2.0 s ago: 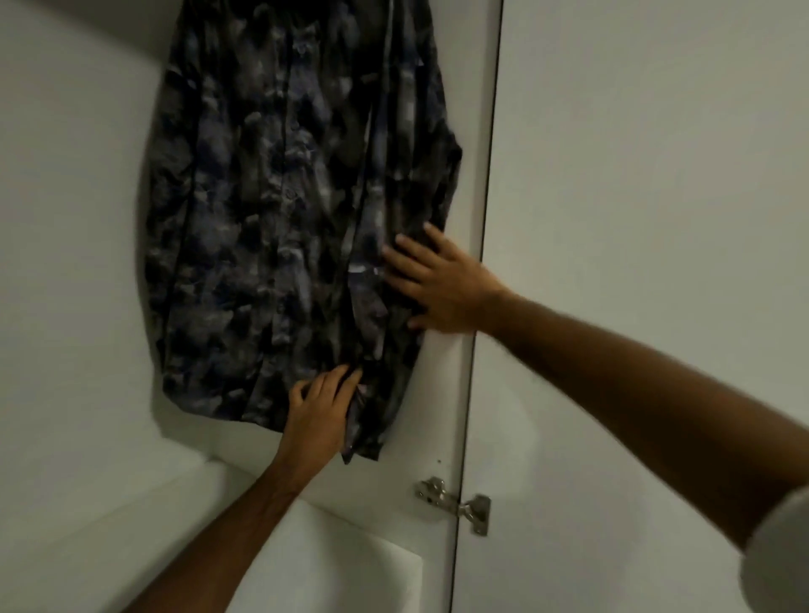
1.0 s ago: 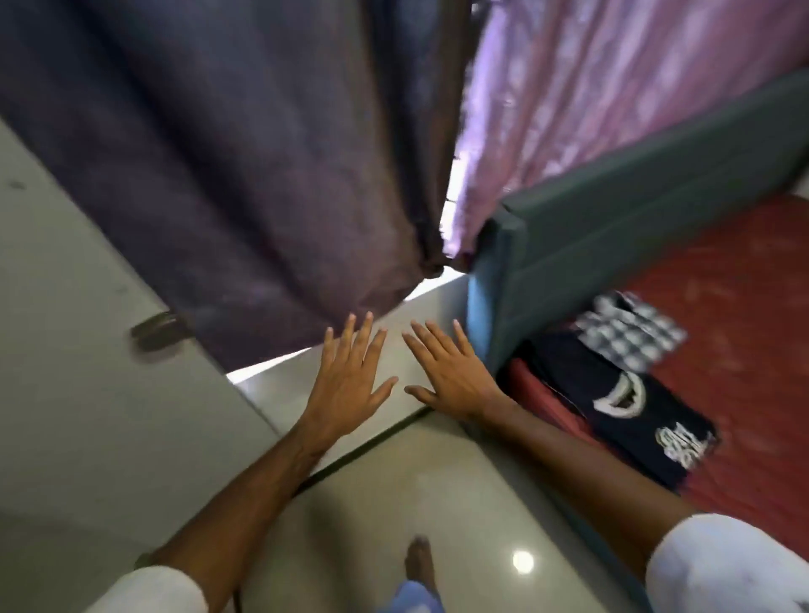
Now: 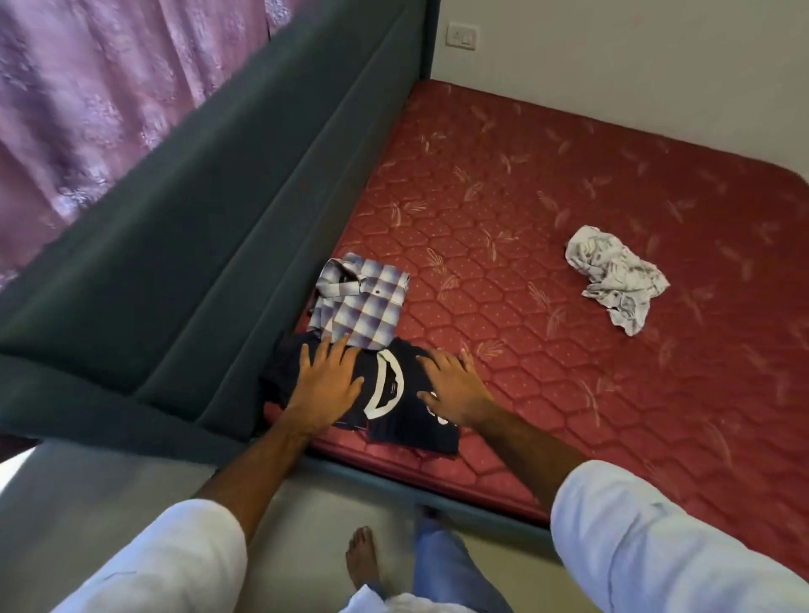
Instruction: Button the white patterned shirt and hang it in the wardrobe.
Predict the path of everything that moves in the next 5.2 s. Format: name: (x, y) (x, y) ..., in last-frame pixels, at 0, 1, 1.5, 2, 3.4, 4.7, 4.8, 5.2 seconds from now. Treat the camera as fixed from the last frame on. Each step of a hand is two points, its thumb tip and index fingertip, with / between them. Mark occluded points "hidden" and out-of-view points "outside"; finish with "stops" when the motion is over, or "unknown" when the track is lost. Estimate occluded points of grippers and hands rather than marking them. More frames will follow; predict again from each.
white patterned short-sleeve shirt: (617, 277) (617, 277) (617, 265) (541, 308) (639, 384) outside outside outside
left hand: (361, 380)/(354, 348) (485, 310)/(474, 290) (483, 310)/(475, 291) (488, 300)/(477, 294) (659, 332)/(663, 333) (807, 275)/(755, 265) (803, 267)/(733, 255) (747, 288)/(745, 242)
right hand: (420, 391)/(421, 353) (514, 310)/(514, 295) (597, 287)/(602, 276) (513, 349)/(498, 344) (600, 281)/(583, 285) outside outside outside

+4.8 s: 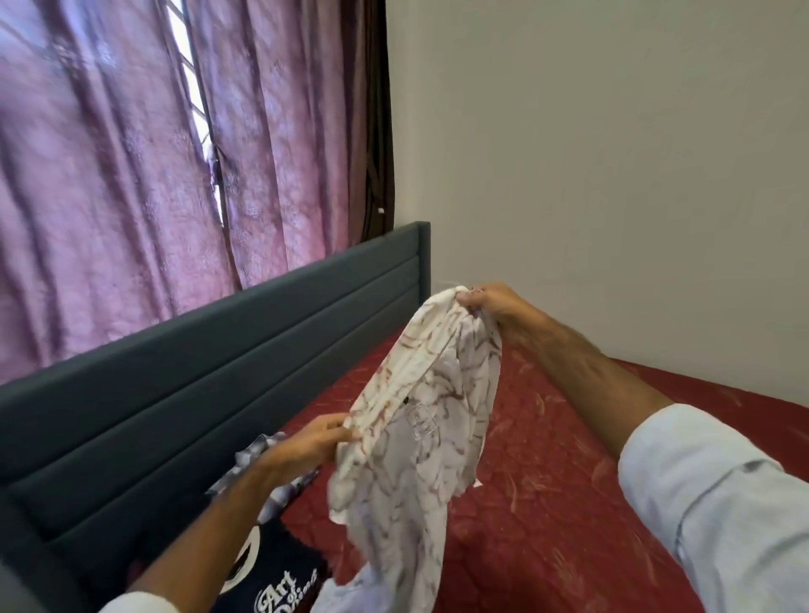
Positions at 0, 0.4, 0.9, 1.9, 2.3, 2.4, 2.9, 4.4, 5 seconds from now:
white patterned short-sleeve shirt: (415, 442) (407, 464) (394, 472) (295, 420) (311, 419) (328, 436) (437, 465) (561, 500) (548, 494)
left hand: (365, 440)/(368, 434) (333, 454)/(337, 418) (295, 388)/(280, 380) (261, 381)/(269, 373) (275, 377)/(290, 377) (293, 385)/(297, 386) (369, 430)/(375, 425) (576, 377)/(560, 382) (557, 401)/(571, 373)
right hand: (460, 304)/(458, 309) (480, 337)/(461, 332) (471, 359)/(466, 349) (372, 319)/(358, 307) (367, 322)/(358, 314) (375, 331)/(366, 324) (463, 421)/(452, 429) (569, 394)/(572, 385) (537, 373)/(535, 365)

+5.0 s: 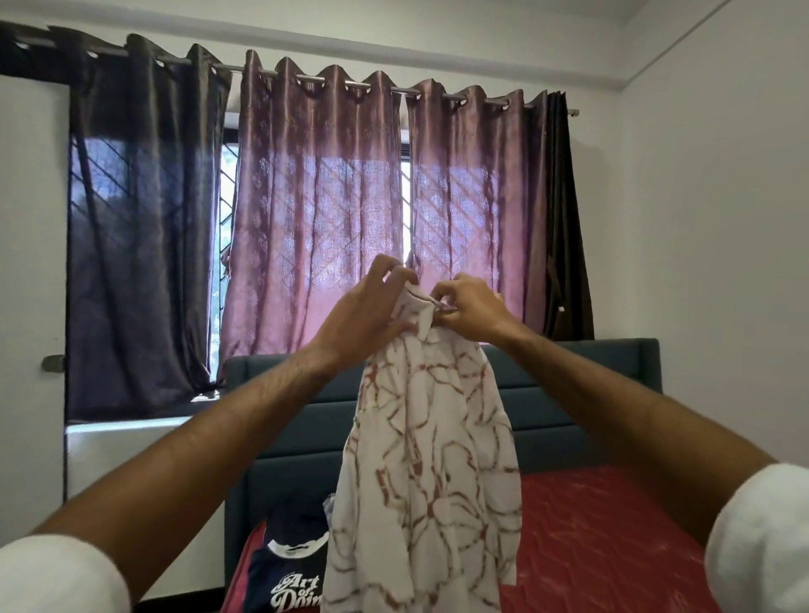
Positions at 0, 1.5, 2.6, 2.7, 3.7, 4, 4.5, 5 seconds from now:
white patterned short-sleeve shirt: (423, 468) outside outside outside outside outside outside outside
left hand: (412, 324)/(408, 285) (270, 497)/(268, 494) outside outside outside outside outside outside
right hand: (430, 317)/(433, 310) (412, 475)/(416, 474) outside/(510, 604) outside outside outside outside outside

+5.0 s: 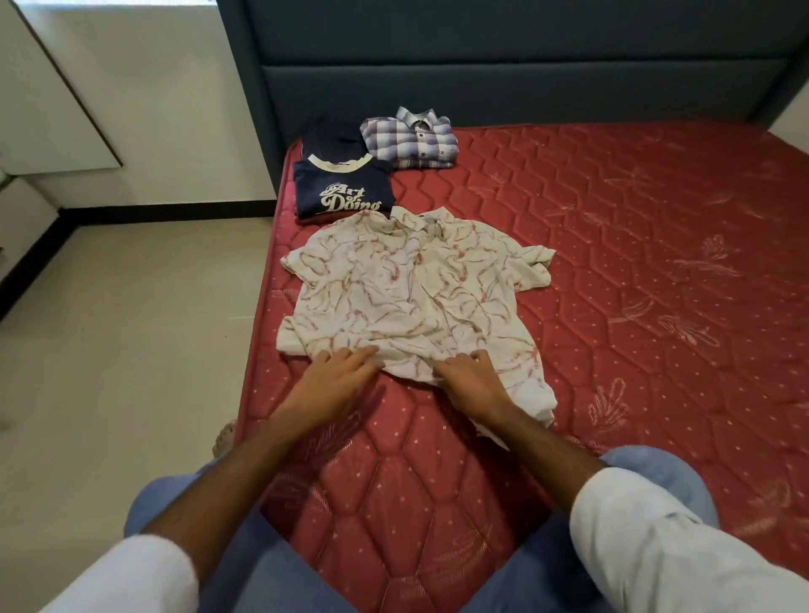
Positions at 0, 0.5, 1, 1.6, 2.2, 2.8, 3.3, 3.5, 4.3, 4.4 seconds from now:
white patterned short-sleeve shirt: (412, 303) (418, 311) (419, 330) (407, 336) (411, 354) (452, 361) (434, 361) (423, 363) (408, 357) (409, 354)
left hand: (360, 385)/(377, 357) (320, 390)/(320, 392) (281, 417)/(295, 410) (251, 476)/(254, 473) (459, 471)/(458, 432) (514, 451)/(508, 436) (513, 437)/(526, 425) (370, 379)/(361, 359) (375, 347)/(368, 341) (393, 366)/(382, 364)
right hand: (439, 381)/(432, 372) (476, 393)/(484, 386) (396, 453)/(398, 405) (472, 423)/(458, 421) (485, 435)/(514, 406) (631, 372)/(605, 375) (531, 392)/(519, 370) (438, 467)/(429, 448) (417, 384)/(415, 387) (414, 367)/(410, 384)

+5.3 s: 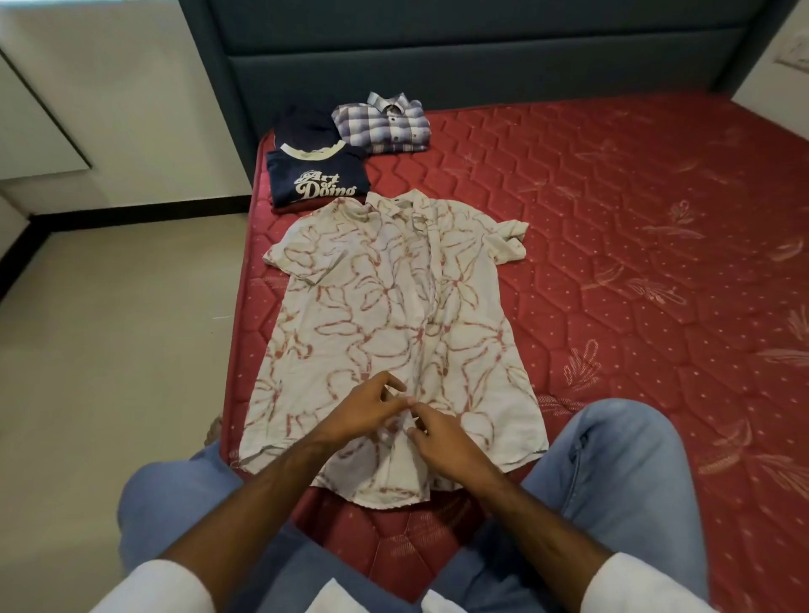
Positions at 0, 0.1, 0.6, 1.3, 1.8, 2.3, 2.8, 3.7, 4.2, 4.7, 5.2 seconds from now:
left hand: (412, 397)/(404, 393) (407, 402)/(399, 402) (374, 406)/(360, 390) (372, 409)/(372, 401) (394, 406)/(390, 399) (411, 410)/(407, 404) (413, 411)/(409, 408) (414, 402)/(414, 409) (409, 403)/(410, 405) (398, 410)/(396, 401) (392, 393)/(402, 384)
right hand: (412, 426)/(405, 409) (412, 431)/(398, 419) (421, 409)/(414, 410) (408, 403)/(419, 404) (431, 400)/(448, 400) (422, 415)/(420, 422) (423, 410)/(419, 415) (413, 404)/(417, 416) (409, 408)/(416, 415) (430, 407)/(426, 409) (430, 381)/(426, 378)

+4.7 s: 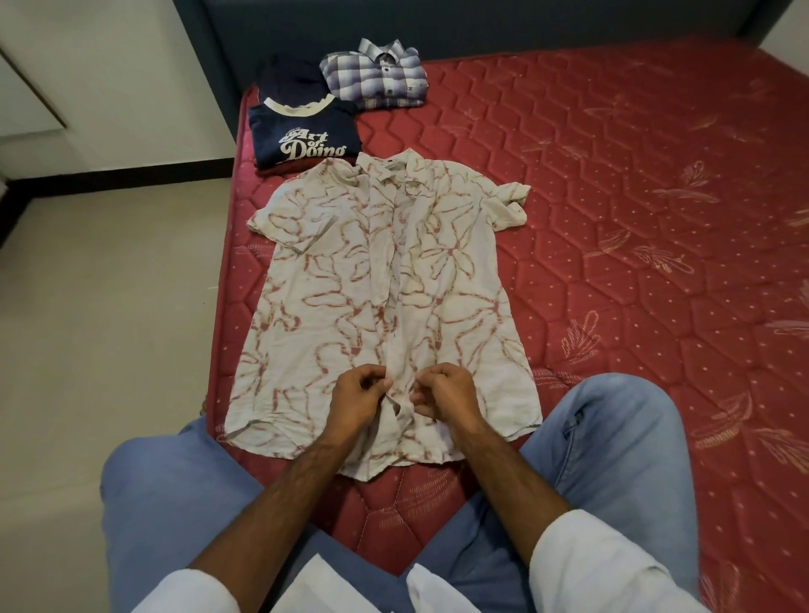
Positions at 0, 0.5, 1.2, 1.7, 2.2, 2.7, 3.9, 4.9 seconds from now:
left hand: (388, 383)/(387, 373) (382, 365)/(392, 356) (390, 342)/(386, 338) (394, 335)/(395, 331) (396, 336)/(392, 331) (394, 339)/(391, 333) (395, 329)/(392, 332) (384, 329)/(378, 321)
right hand: (421, 380)/(417, 382) (422, 354)/(417, 350) (411, 341)/(415, 336) (407, 330)/(420, 335) (399, 337)/(400, 338) (401, 337)/(401, 338) (389, 335)/(397, 337) (418, 330)/(407, 328)

